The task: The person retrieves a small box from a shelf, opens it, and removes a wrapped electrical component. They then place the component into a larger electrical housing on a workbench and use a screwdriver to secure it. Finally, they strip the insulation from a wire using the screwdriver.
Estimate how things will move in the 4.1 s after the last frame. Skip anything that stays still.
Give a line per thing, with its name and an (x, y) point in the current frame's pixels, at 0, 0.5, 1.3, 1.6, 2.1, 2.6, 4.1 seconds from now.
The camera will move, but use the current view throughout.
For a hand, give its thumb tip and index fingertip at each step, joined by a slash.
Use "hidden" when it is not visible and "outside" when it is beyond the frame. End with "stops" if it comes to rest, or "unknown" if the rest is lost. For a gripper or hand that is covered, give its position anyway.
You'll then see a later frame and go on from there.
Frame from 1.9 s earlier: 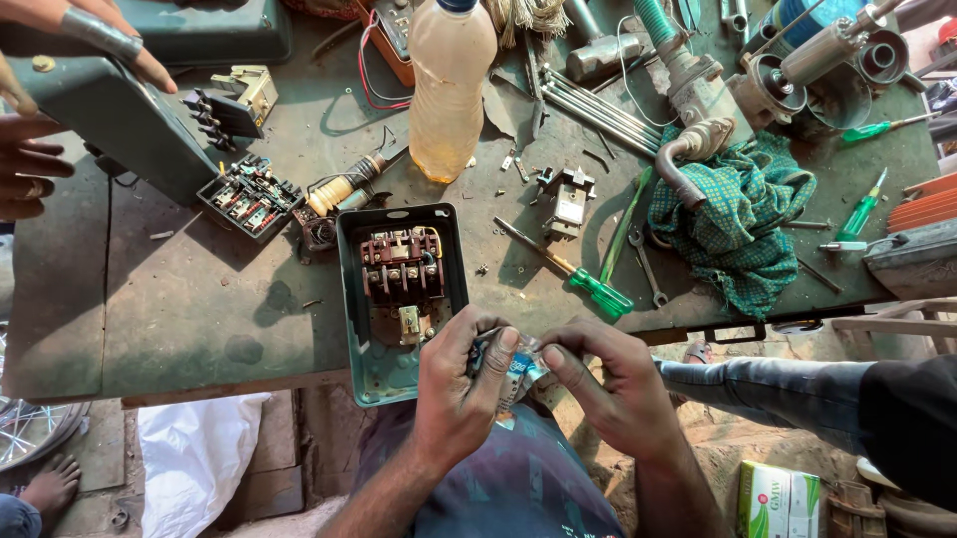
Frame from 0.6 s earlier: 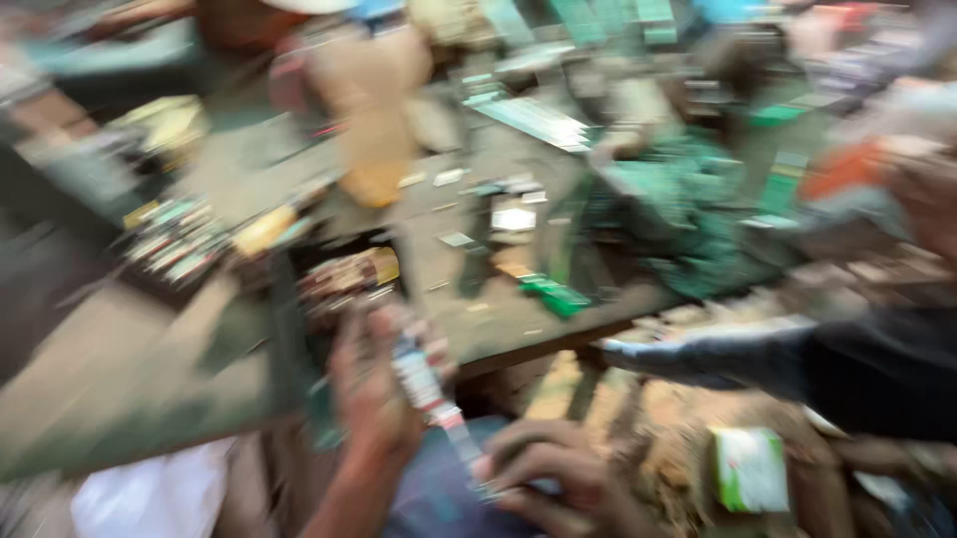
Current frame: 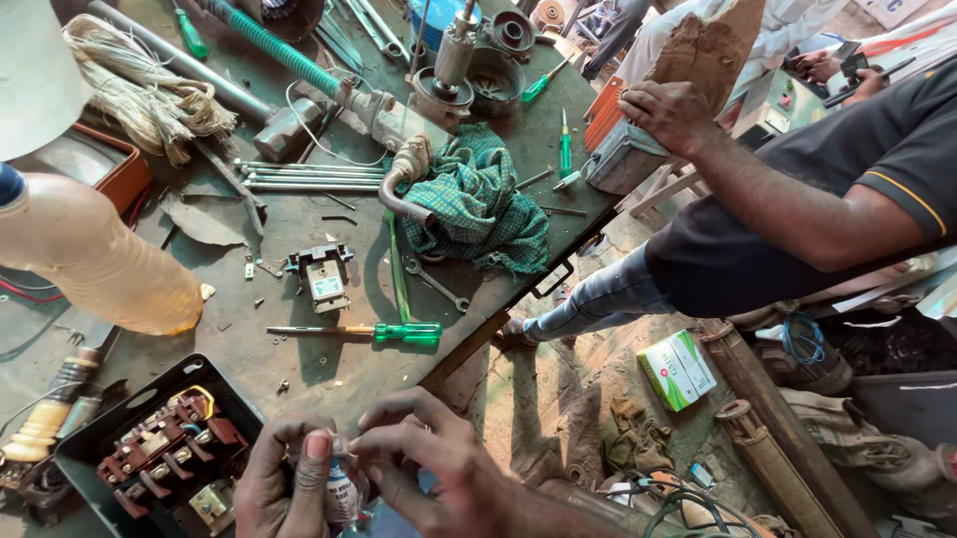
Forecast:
small coil with red, white and blue label: (342, 495) (345, 487) (336, 507) (326, 505) (327, 510) hidden (472, 420)
clear plastic wrapper with blue print: (344, 481) (342, 474) (325, 490) (317, 490) (313, 487) (328, 499) (360, 472)
left hand: (323, 439)/(329, 435) (306, 422)/(334, 420) (233, 441)/(319, 396) (213, 449)/(299, 389) (198, 478)/(289, 402) (292, 529)/(296, 431) (307, 437)/(327, 430)
right hand: (368, 477)/(356, 457) (370, 493)/(346, 453) outside/(316, 472) (350, 523)/(335, 461) (367, 494)/(353, 476) (353, 527)/(337, 476) (497, 425)/(464, 401)

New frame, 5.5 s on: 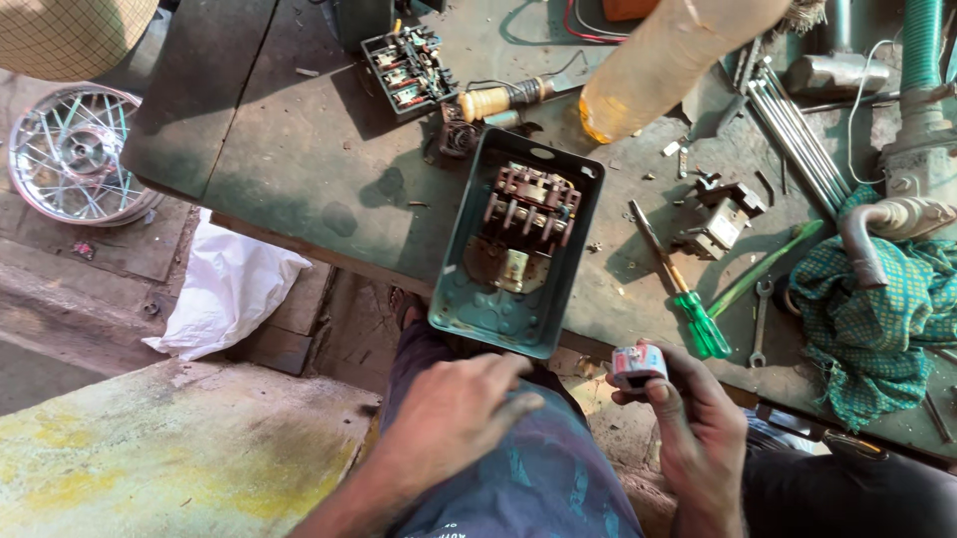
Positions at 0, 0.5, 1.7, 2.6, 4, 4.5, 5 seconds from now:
small coil with red, white and blue label: (639, 368) (540, 331) (503, 324) (501, 329) (549, 325) (544, 343) (533, 355)
left hand: (542, 404)/(524, 371) (462, 318)/(454, 278) (471, 313)/(480, 278) (469, 329)/(487, 283) (528, 361)/(525, 303) (522, 373)/(526, 316) (522, 382)/(527, 323)
right hand: (655, 380)/(651, 345) (546, 351)/(557, 312) (524, 355)/(541, 328) (515, 357)/(534, 330) (551, 329)/(586, 281) (546, 347)/(586, 303) (538, 362)/(570, 326)

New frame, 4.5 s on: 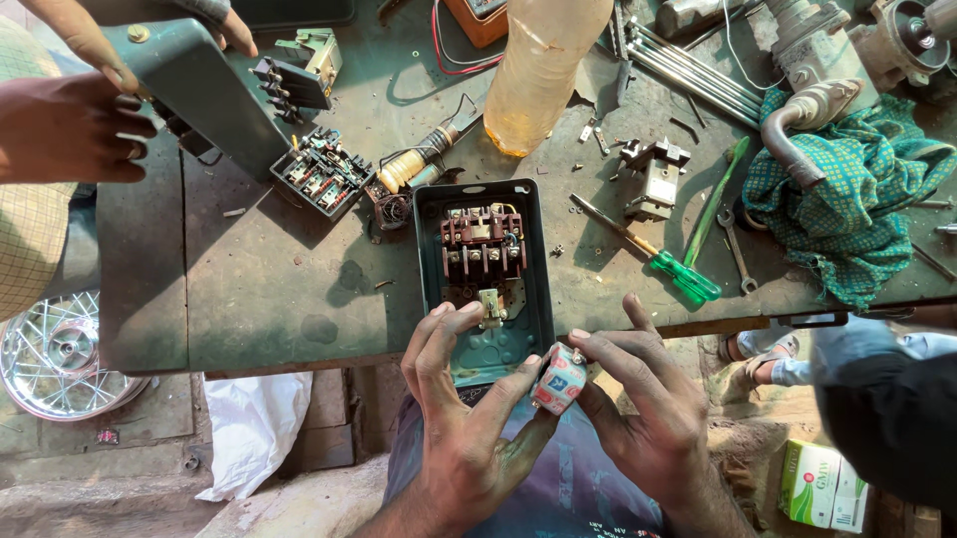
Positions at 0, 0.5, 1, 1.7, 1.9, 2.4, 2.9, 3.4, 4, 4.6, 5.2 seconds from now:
small coil with red, white and blue label: (561, 380) (555, 395) (552, 407) (548, 416) (548, 419) (547, 420) (538, 414) (521, 407) (531, 412) (528, 411) (526, 400)
left hand: (554, 411)/(534, 364) (557, 419)/(537, 369) (561, 421)/(535, 383) (563, 428)/(534, 390) (566, 432)/(535, 391) (561, 430)/(536, 391) (556, 443)/(540, 393) (527, 449)/(536, 398) (488, 386)/(554, 368) (487, 374)/(548, 368) (471, 367)/(544, 375)
right hand: (564, 381)/(580, 330) (563, 399)/(575, 360) (562, 404)/(572, 375) (559, 418)/(568, 388) (556, 422)/(566, 391) (559, 424)/(573, 393) (556, 428)/(576, 389) (548, 423)/(548, 372) (520, 453)/(543, 365) (534, 438)/(544, 370) (531, 435)/(554, 376)

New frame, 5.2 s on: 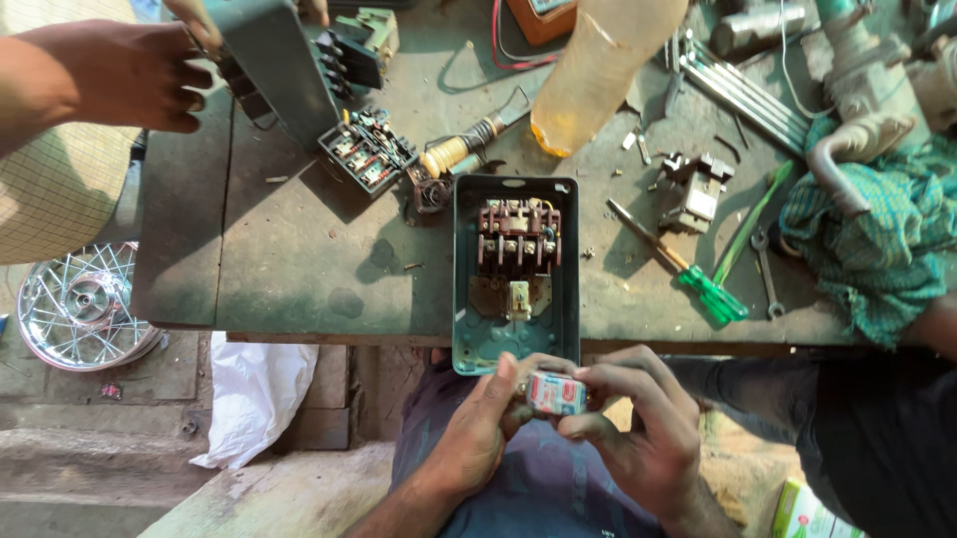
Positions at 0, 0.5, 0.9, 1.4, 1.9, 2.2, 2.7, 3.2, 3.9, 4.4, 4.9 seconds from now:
small coil with red, white and blue label: (555, 393) (523, 350) (491, 337) (480, 339) (524, 331) (520, 327) stops
left hand: (504, 355)/(572, 372) (509, 381)/(529, 345) (483, 368)/(492, 333) (476, 378)/(473, 333) (495, 355)/(493, 301) (498, 349)/(486, 300) (509, 345)/(500, 308) (503, 338)/(497, 311) (492, 339)/(495, 306) stops
right hand: (558, 428)/(586, 372) (525, 421)/(553, 365) (509, 443)/(525, 365) (518, 372)/(528, 322) (546, 349)/(542, 314) (543, 342)/(544, 310) (545, 339)/(549, 307) (543, 339)/(547, 306) (538, 339)/(540, 303) (529, 344)/(539, 273) (536, 339)/(525, 263)

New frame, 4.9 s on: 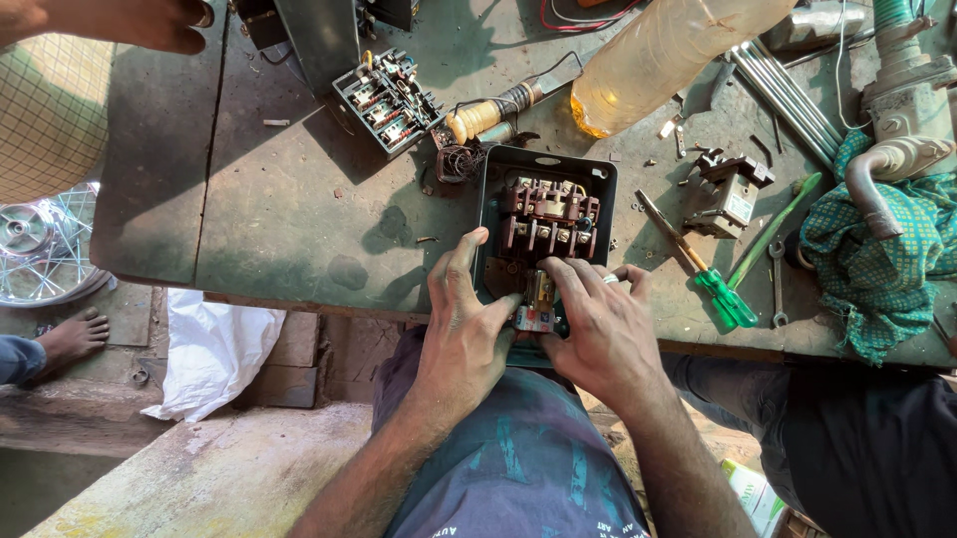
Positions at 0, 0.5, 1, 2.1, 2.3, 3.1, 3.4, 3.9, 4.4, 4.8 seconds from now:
right hand: (550, 336)/(551, 257) (553, 333)/(556, 261) (546, 337)/(550, 302) (550, 328)/(566, 287) (553, 341)/(570, 309) (555, 354)/(573, 304) (557, 361)/(569, 280) (552, 355)/(560, 276) (552, 347)/(552, 270) (550, 341)/(552, 268)

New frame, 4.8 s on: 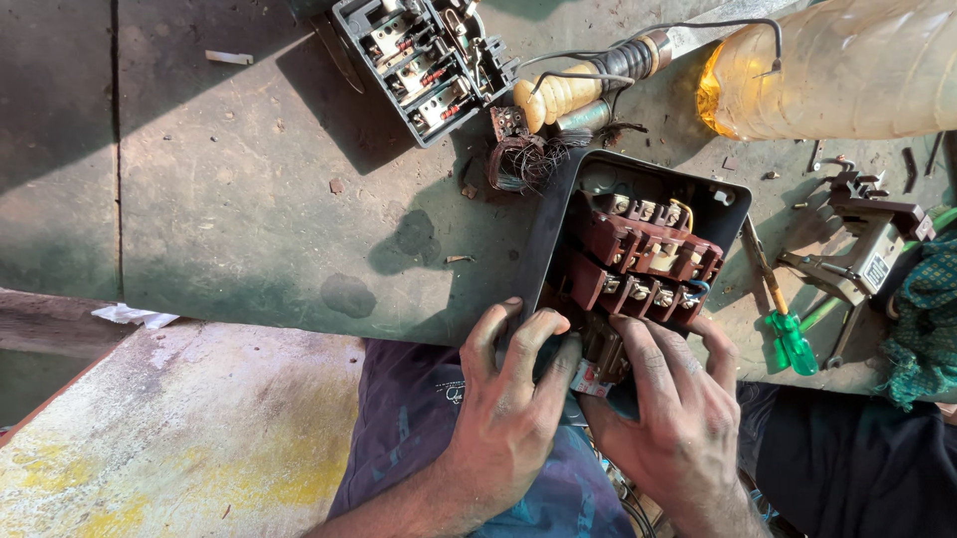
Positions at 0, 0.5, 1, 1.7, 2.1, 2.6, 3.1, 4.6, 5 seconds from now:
right hand: (595, 388)/(623, 315) (604, 391)/(625, 315) (607, 383)/(625, 313) (610, 380)/(628, 313) (601, 378)/(618, 307) (601, 383)/(622, 306) (601, 379)/(646, 325) (580, 386)/(663, 356) (595, 387)/(635, 315)

